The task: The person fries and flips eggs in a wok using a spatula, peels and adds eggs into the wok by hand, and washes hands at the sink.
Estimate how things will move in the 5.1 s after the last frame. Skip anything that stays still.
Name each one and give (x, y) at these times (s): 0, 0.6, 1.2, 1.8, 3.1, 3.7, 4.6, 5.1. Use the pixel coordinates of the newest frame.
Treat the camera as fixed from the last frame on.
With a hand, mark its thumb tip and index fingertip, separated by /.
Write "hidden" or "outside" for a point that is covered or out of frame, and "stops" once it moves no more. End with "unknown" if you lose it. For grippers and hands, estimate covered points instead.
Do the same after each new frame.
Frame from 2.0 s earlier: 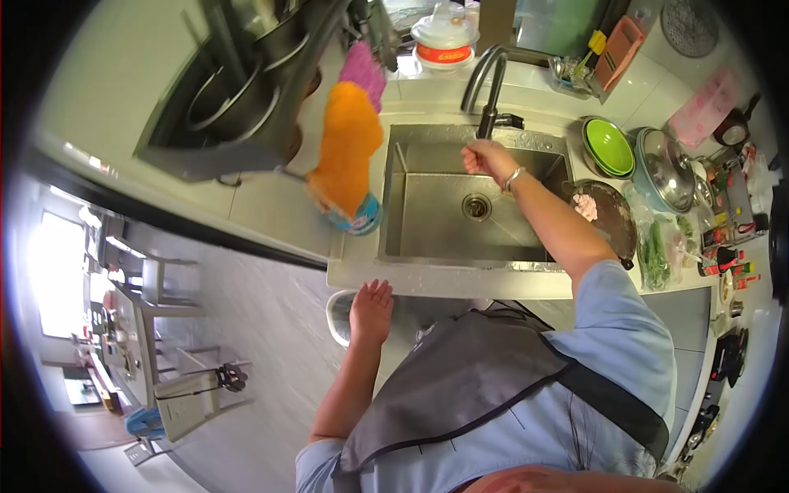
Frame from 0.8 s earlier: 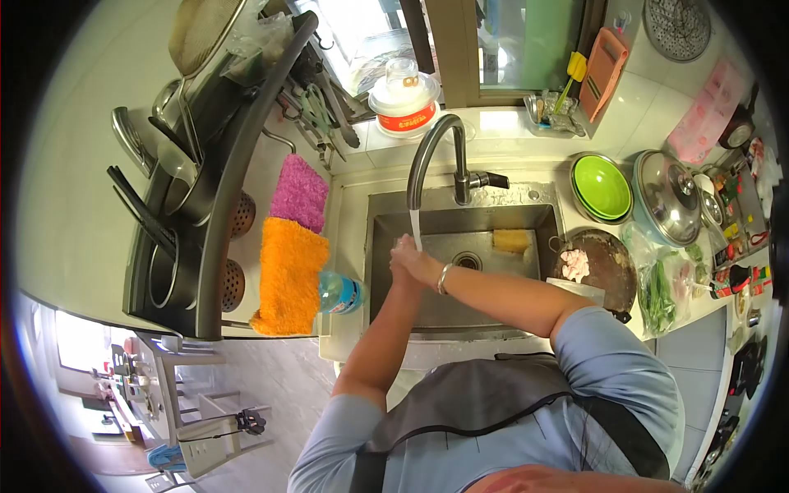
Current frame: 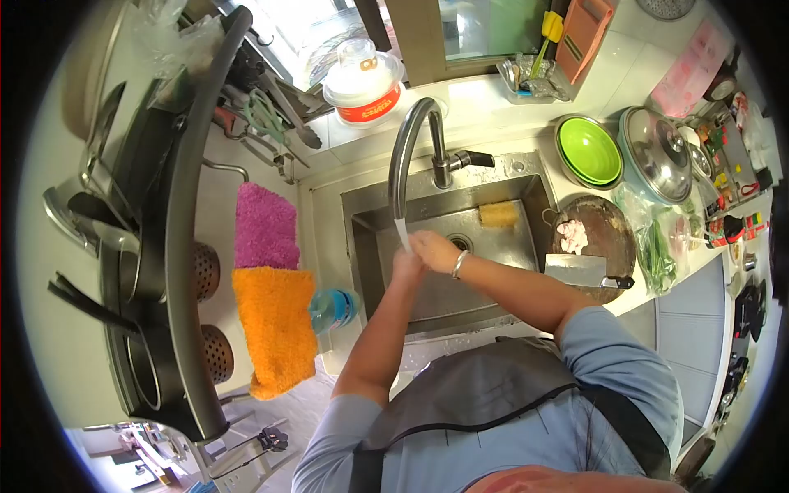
left hand: (420, 237)/(423, 241) (368, 200)/(348, 191) (450, 226)/(450, 201) (445, 261)/(448, 246) (486, 298)/(485, 284) (440, 312)/(436, 301) (685, 346)/(691, 327) (729, 325)/(732, 319)
right hand: (406, 248)/(409, 244) (494, 164)/(503, 139) (470, 225)/(459, 209) (476, 214)/(471, 206) (501, 322)/(500, 316) (441, 360)/(444, 337) (695, 365)/(695, 358) (718, 362)/(717, 359)

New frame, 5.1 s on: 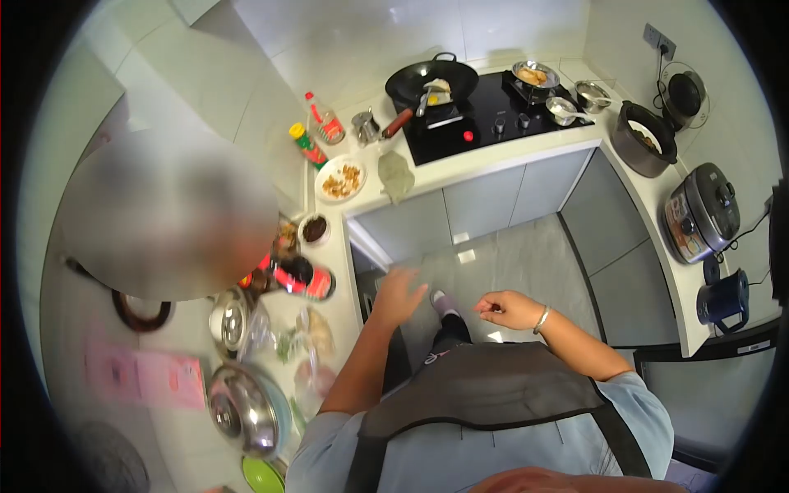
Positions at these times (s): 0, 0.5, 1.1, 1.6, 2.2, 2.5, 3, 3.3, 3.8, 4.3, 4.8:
grey-green cloth: (394, 176) (401, 171) (460, 172) (473, 149) (472, 159) (455, 169) (442, 161) (419, 168) (383, 167) (381, 163) (381, 161)
metal spatula: (424, 101) (424, 101) (424, 101) (424, 101) (424, 101) (424, 101) (424, 101) (424, 101) (429, 97) (436, 83) (441, 77)
left hand: (422, 287)/(414, 269) (412, 177)/(403, 175) (450, 141)/(462, 149) (471, 130)/(473, 147) (479, 159)/(481, 161) (440, 142)/(454, 145) (426, 155)/(431, 158) (405, 157)/(417, 158) (393, 166)/(384, 165) (389, 167)/(375, 158) unknown
right hand: (483, 317)/(479, 310) (474, 194)/(468, 192) (461, 179)/(453, 182) (475, 149)/(466, 149) (467, 149)/(459, 151) (441, 157)/(438, 155) (428, 147)/(426, 164) (430, 142)/(428, 148) (418, 107)/(437, 98) (441, 88)/(446, 84) (456, 76)/(454, 72)

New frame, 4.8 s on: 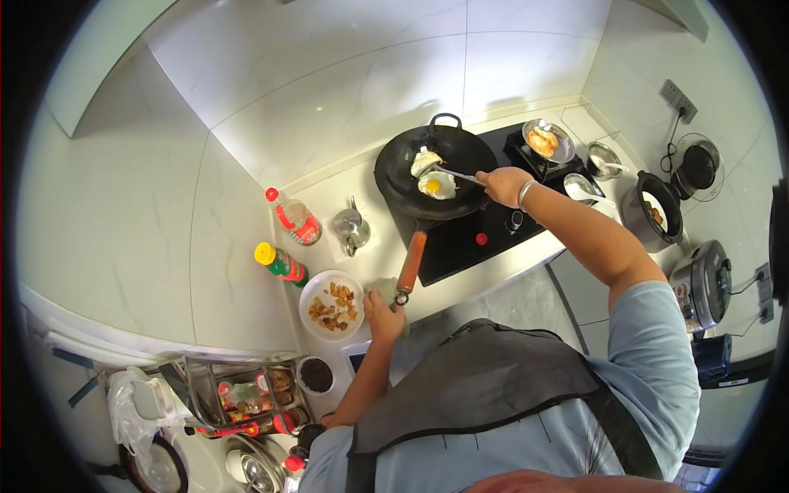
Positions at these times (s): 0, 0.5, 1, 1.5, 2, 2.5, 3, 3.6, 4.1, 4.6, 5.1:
metal spatula: (459, 175) (456, 175) (460, 173) (461, 172) (466, 168) (475, 146) (478, 144) (457, 170) (455, 175) (491, 180) (496, 182)
folded fried egg: (424, 160) (420, 158) (425, 163) (427, 167) (428, 166) (431, 170) (430, 169) (414, 180) (411, 167) (445, 182) (454, 204)
right hand: (490, 191)/(485, 180) (485, 191)/(479, 181) (496, 187)/(486, 176) (501, 179)/(486, 171) (505, 173)/(497, 161) (511, 147)/(513, 140) (508, 131)/(503, 133) (493, 157)/(490, 158) (486, 176)/(489, 180) (533, 192)/(529, 180) (547, 197)/(540, 183)

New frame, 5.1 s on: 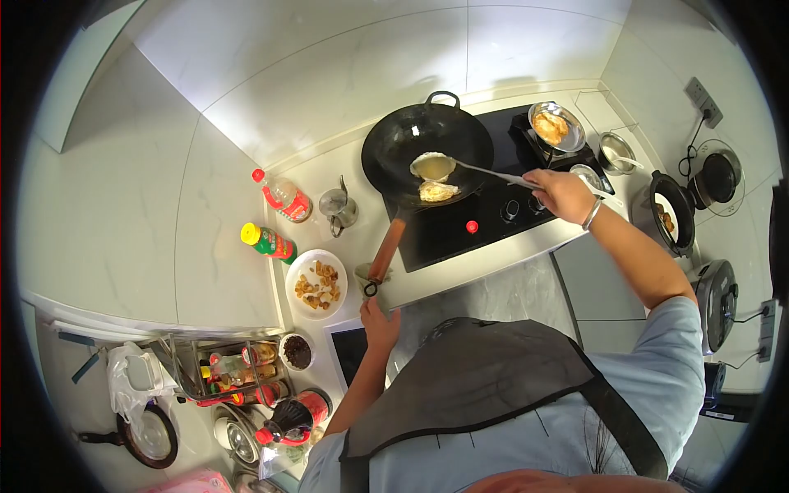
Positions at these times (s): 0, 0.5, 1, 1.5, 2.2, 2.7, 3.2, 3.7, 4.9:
metal spatula: (483, 171) (483, 139) (466, 143) (458, 149) (456, 164) (483, 142) (481, 144) (444, 142) (478, 151)
fried egg with yellow yolk: (433, 165) (433, 165) (433, 165) (426, 163) (413, 157) (430, 158) stops
left hand: (397, 311)/(373, 295) (396, 313)/(371, 298) (384, 321)/(356, 308) unknown
right hand: (537, 194)/(531, 178) (486, 111)/(495, 101) (467, 122)/(484, 111) (473, 135)/(479, 123) (488, 170)/(492, 158) (523, 142)/(531, 161) (518, 151)/(525, 170) (465, 135)/(479, 148) (509, 154)/(514, 173)

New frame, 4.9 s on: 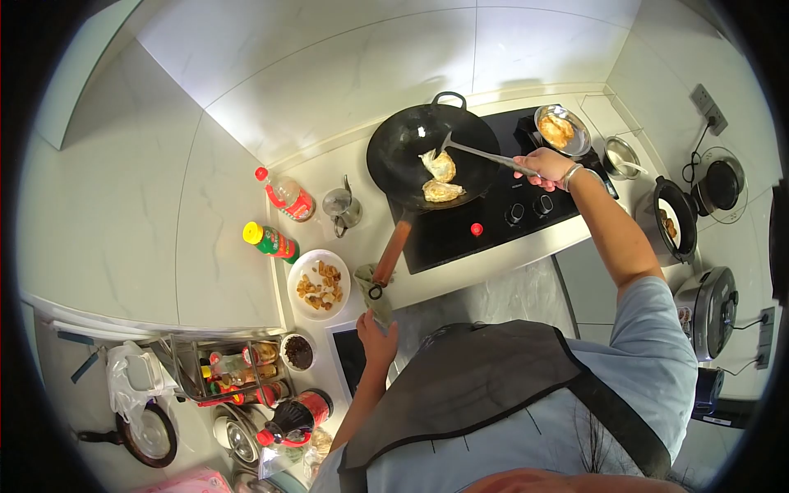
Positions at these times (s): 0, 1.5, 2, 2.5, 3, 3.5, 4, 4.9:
metal spatula: (486, 154) (461, 149) (470, 161) (464, 154) (469, 165) (484, 187) (465, 195) (477, 203)
folded fried egg: (443, 191) (432, 184) (421, 173) stops
right hand: (517, 158)/(521, 177) (465, 132)/(475, 121) (492, 141)/(507, 144) (493, 156)/(497, 172) (515, 189)/(516, 202) (523, 238)/(520, 245) (501, 233)/(495, 241) (518, 257)/(522, 263)

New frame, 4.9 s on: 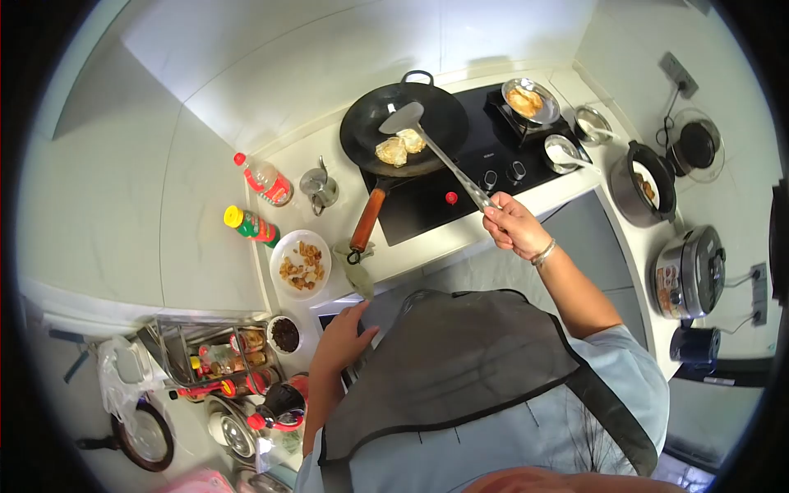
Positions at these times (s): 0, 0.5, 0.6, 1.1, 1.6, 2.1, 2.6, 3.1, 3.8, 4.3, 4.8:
metal spatula: (444, 158) (497, 153) (503, 147) (513, 135) (460, 110) (470, 143) (498, 174) (477, 155) (402, 166) (403, 169) hidden
left hand: (376, 329)/(365, 303) (408, 303)/(400, 292) (416, 301)/(407, 290) (424, 303)/(414, 298) (395, 331)/(389, 330) (368, 278)/(358, 278) (393, 250)/(383, 242) (377, 276)/(368, 264) (421, 387)/(412, 386) (474, 421)/(475, 423) (443, 443)/(445, 445)
right hand: (489, 206)/(494, 213) (512, 168)/(511, 183) (516, 164)/(514, 178) (526, 164)/(528, 171) (490, 131)/(497, 138) (493, 172)/(496, 185) (525, 207)/(519, 224) (501, 178)/(499, 187) (428, 184)/(415, 193) (395, 186)/(411, 198) (423, 189)/(412, 201)

